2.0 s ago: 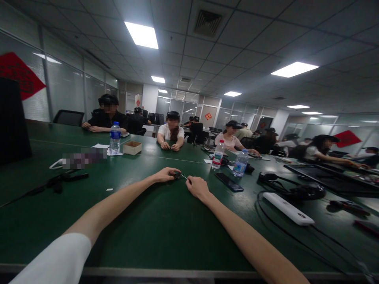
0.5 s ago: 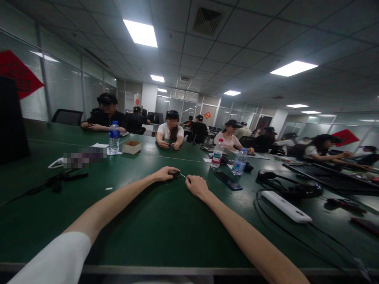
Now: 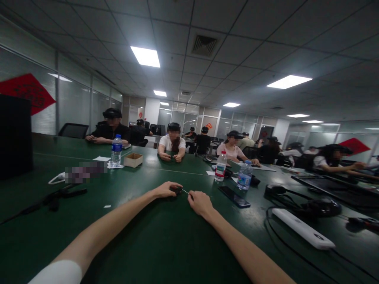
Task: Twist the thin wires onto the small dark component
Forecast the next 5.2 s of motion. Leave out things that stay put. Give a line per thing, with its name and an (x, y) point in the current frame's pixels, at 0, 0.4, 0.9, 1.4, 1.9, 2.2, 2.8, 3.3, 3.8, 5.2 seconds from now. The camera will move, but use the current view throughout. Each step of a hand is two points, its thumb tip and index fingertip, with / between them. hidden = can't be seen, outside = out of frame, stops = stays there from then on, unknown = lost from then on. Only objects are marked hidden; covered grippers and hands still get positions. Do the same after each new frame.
left hand: (176, 196)/(182, 187) (178, 192)/(181, 186) (177, 187)/(178, 184) (177, 188)/(180, 185) (177, 189)/(180, 186) (178, 190)/(181, 185) (177, 190)/(179, 189) (179, 194)/(178, 190) (179, 194)/(178, 191) (177, 194)/(174, 195)

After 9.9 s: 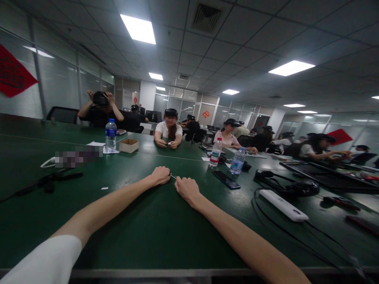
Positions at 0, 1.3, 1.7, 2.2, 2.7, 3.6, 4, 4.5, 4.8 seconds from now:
thin metal tool with dark handle: (175, 178) (186, 175) stops
left hand: (172, 174)/(167, 175) (175, 175)/(171, 173) (178, 177)/(179, 175) stops
right hand: (176, 181)/(178, 182) (187, 177)/(188, 180) stops

